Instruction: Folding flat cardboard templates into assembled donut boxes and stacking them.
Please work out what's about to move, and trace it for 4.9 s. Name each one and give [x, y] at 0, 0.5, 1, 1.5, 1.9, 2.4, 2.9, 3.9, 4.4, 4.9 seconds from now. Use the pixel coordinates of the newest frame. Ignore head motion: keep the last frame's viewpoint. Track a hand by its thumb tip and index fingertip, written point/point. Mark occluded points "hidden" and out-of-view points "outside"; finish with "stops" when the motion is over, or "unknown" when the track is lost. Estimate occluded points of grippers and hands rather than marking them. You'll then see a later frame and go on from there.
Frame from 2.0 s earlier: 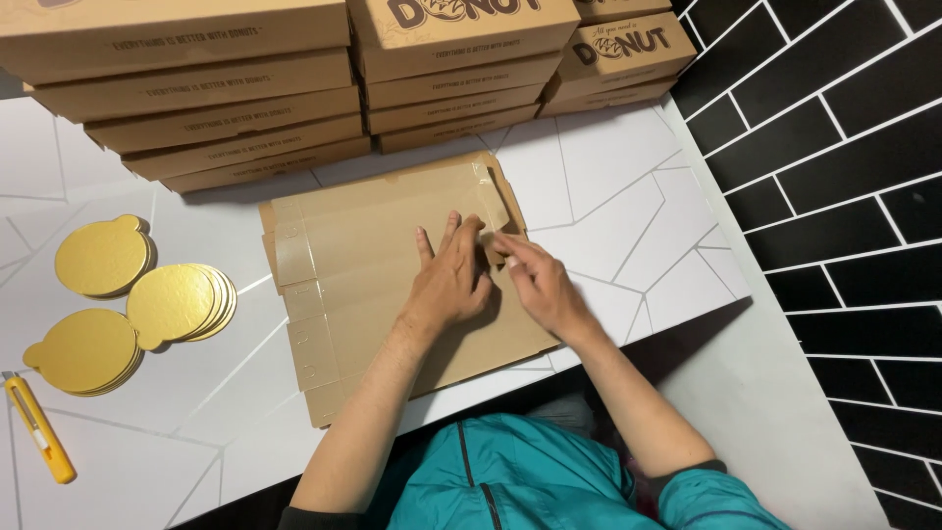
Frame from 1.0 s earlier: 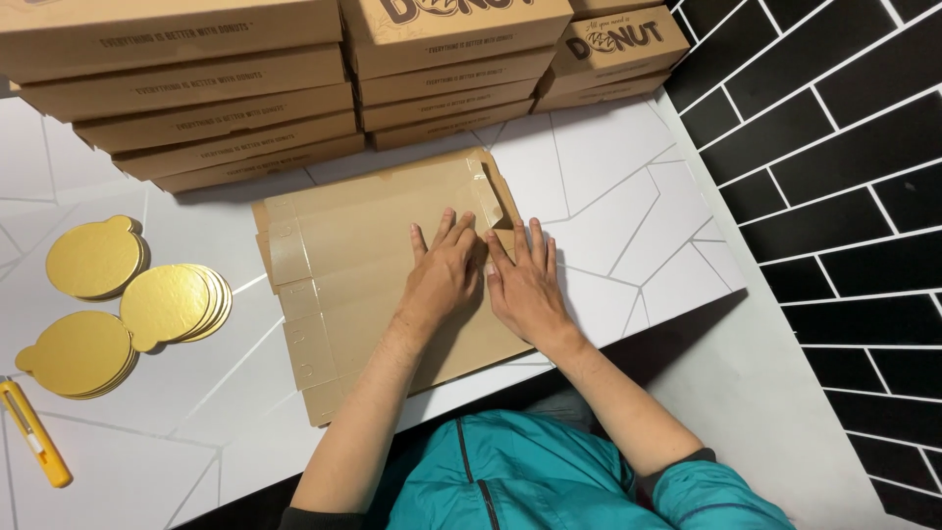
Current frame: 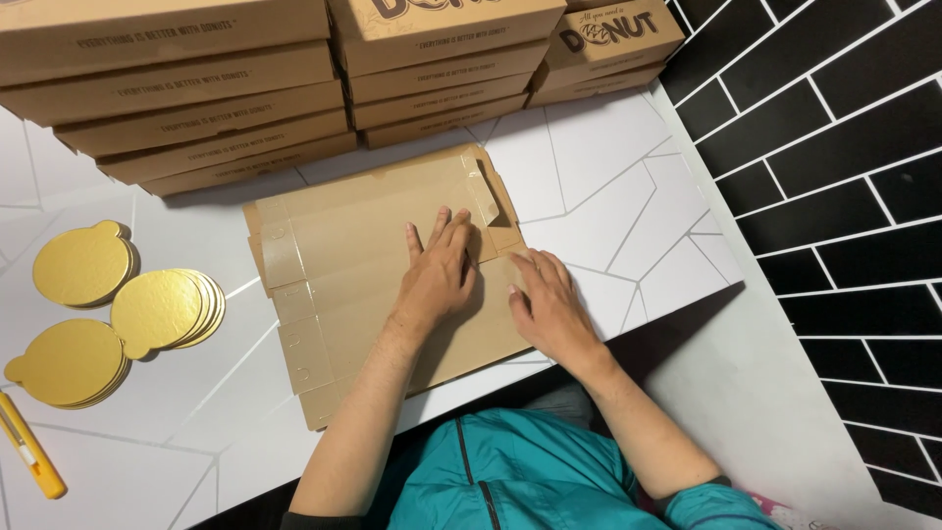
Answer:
left hand: [471, 267]/[473, 235] [481, 271]/[495, 239] [484, 268]/[496, 238] [475, 275]/[475, 246] [479, 280]/[487, 274] [481, 280]/[486, 281] [483, 283]/[492, 280] [474, 288]/[484, 257] [511, 294]/[479, 253] [510, 289]/[478, 250]
right hand: [512, 292]/[510, 256] [546, 266]/[530, 249] [539, 278]/[527, 248] [502, 308]/[478, 271] [498, 297]/[497, 260] [507, 332]/[507, 294] [514, 338]/[513, 299] [534, 341]/[530, 301] [552, 332]/[549, 298] [514, 362]/[514, 332]

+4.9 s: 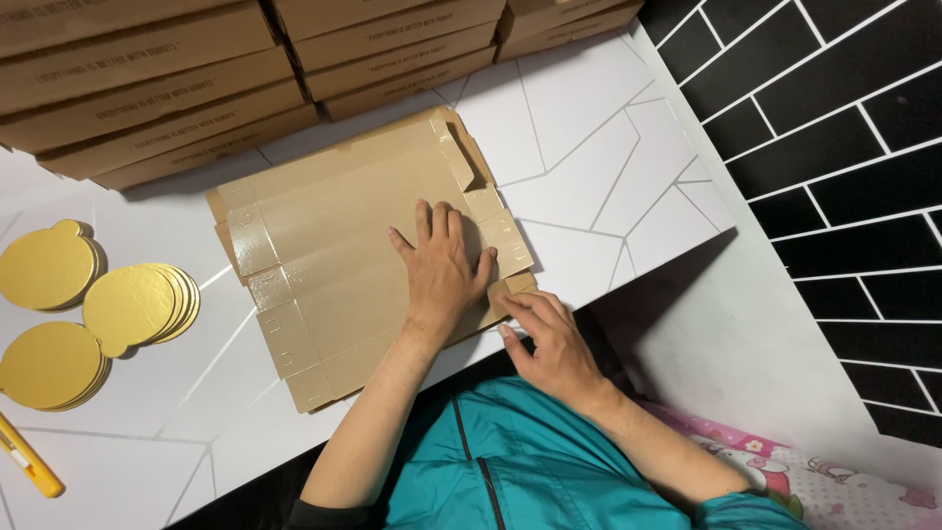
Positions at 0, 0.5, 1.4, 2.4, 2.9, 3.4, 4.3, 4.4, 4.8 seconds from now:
left hand: [491, 256]/[455, 219] [492, 285]/[456, 224] [492, 285]/[456, 225] [475, 271]/[458, 227] [457, 270]/[443, 215] [261, 219]/[211, 196] [277, 233]/[255, 191] [291, 249]/[264, 210] [275, 217]/[244, 178]
right hand: [499, 330]/[497, 299] [503, 317]/[503, 283] [513, 341]/[509, 309] [507, 323]/[527, 289] [519, 276]/[516, 245] [300, 223]/[280, 183] [304, 223]/[268, 186] stops

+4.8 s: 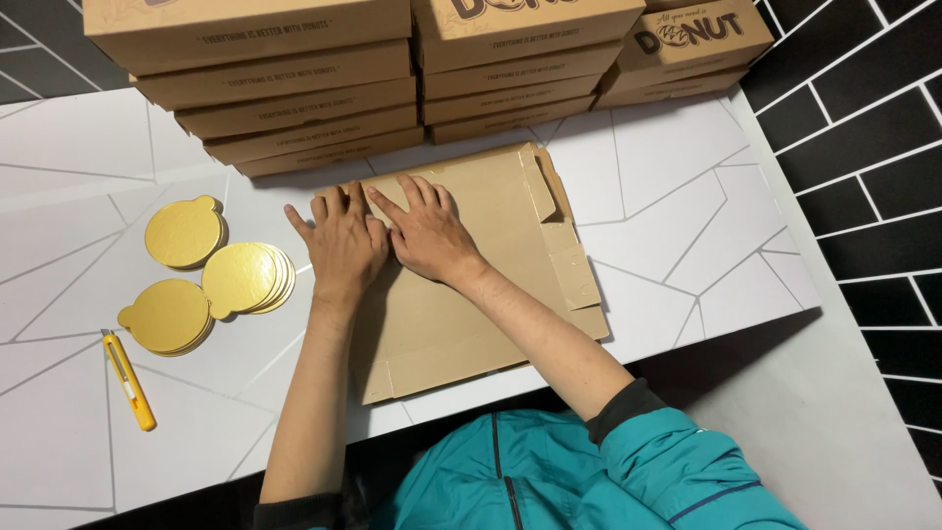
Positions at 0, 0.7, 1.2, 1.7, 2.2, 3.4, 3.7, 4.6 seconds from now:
left hand: [371, 222]/[352, 184] [368, 236]/[356, 195] [369, 254]/[318, 234] [372, 254]/[327, 236] [387, 263]/[356, 220] [382, 253]/[360, 217] [401, 305]/[374, 266] [372, 298]/[330, 273]
right hand: [395, 231]/[371, 194] [395, 230]/[372, 194] [396, 234]/[367, 199] [383, 239]/[347, 204] [402, 230]/[370, 209] [397, 226]/[374, 216] [397, 228]/[374, 221] [408, 230]/[381, 194]

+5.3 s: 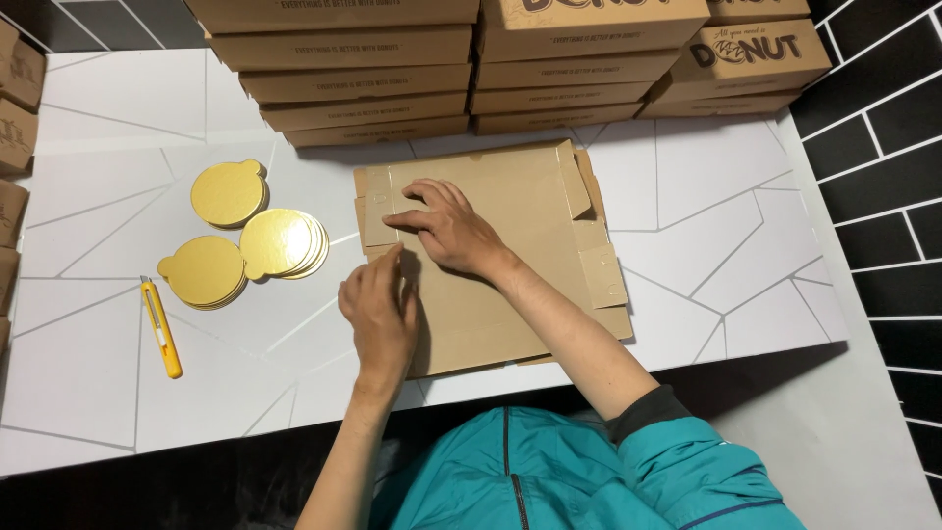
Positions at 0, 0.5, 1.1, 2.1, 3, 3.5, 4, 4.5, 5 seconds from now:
left hand: [413, 288]/[399, 248] [419, 277]/[404, 247] [418, 273]/[399, 241] [424, 301]/[406, 282] [407, 317]/[371, 293] [488, 334]/[440, 295] [451, 321]/[416, 289] [448, 327]/[406, 297] [459, 365]/[419, 332]
right hand: [426, 229]/[390, 222] [416, 239]/[393, 218] [418, 237]/[394, 216] [421, 232]/[399, 219] [395, 261]/[400, 218] [405, 248]/[398, 220] [405, 275]/[386, 222] stops

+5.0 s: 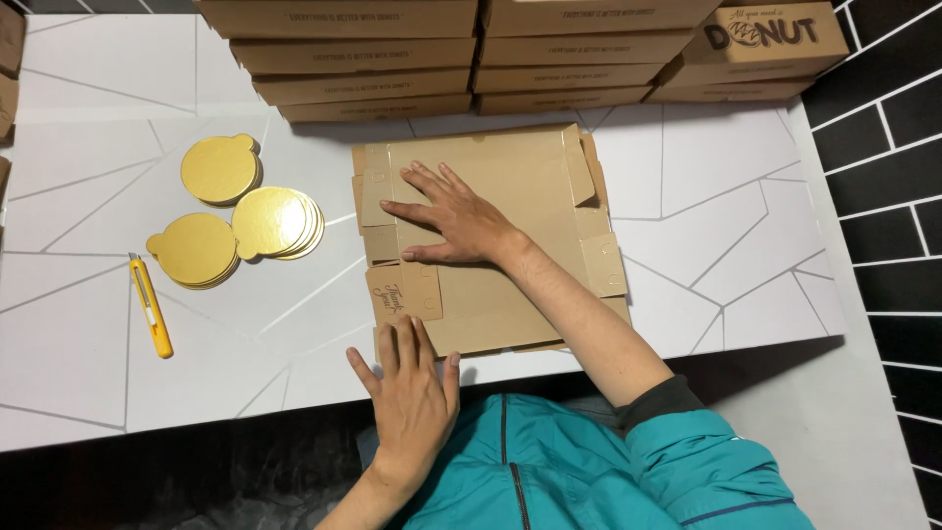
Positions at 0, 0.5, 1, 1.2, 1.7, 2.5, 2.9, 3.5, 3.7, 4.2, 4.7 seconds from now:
left hand: [456, 354]/[416, 319] [437, 322]/[405, 292] [425, 361]/[374, 323] [427, 360]/[372, 324] [425, 359]/[395, 330] [433, 366]/[412, 334] [432, 374]/[415, 354] [434, 379]/[415, 347] [425, 377]/[414, 354] [430, 365]/[410, 330] [441, 372]/[412, 345]
right hand: [400, 262]/[381, 207] [402, 260]/[382, 208] [402, 258]/[416, 227] [415, 248]/[424, 244] [464, 341]/[446, 313] [470, 344]/[437, 324] stops

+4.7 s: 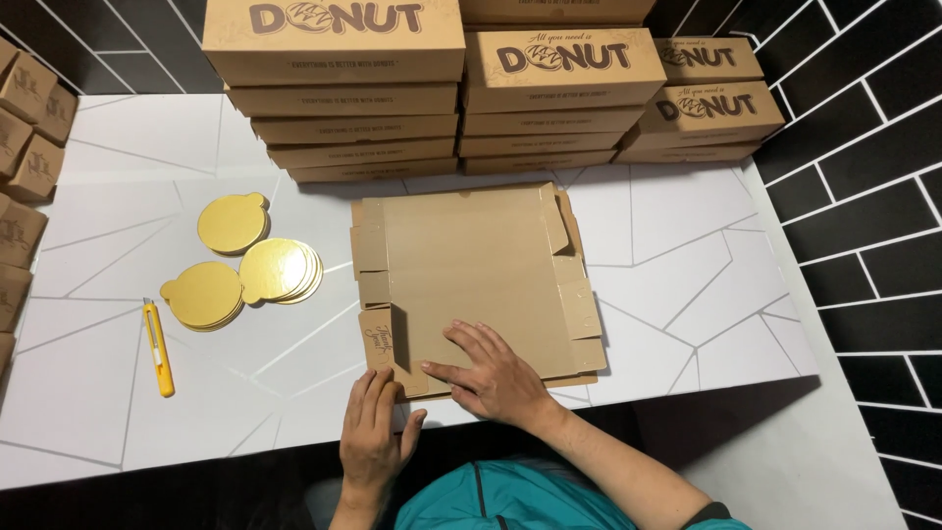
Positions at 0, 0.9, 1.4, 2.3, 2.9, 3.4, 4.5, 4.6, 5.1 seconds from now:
left hand: [424, 411]/[398, 385] [428, 378]/[357, 322] [405, 340]/[384, 299] [548, 259]/[554, 227] [527, 217]/[529, 209] [545, 218]/[545, 214] [543, 209]/[541, 217] stops
right hand: [454, 386]/[421, 364] [458, 370]/[442, 333] [495, 311]/[483, 290] [539, 189]/[535, 182] [544, 216]/[551, 205] [543, 212]/[550, 213] [570, 211]/[572, 201] [564, 216]/[569, 208] [556, 212]/[554, 216]

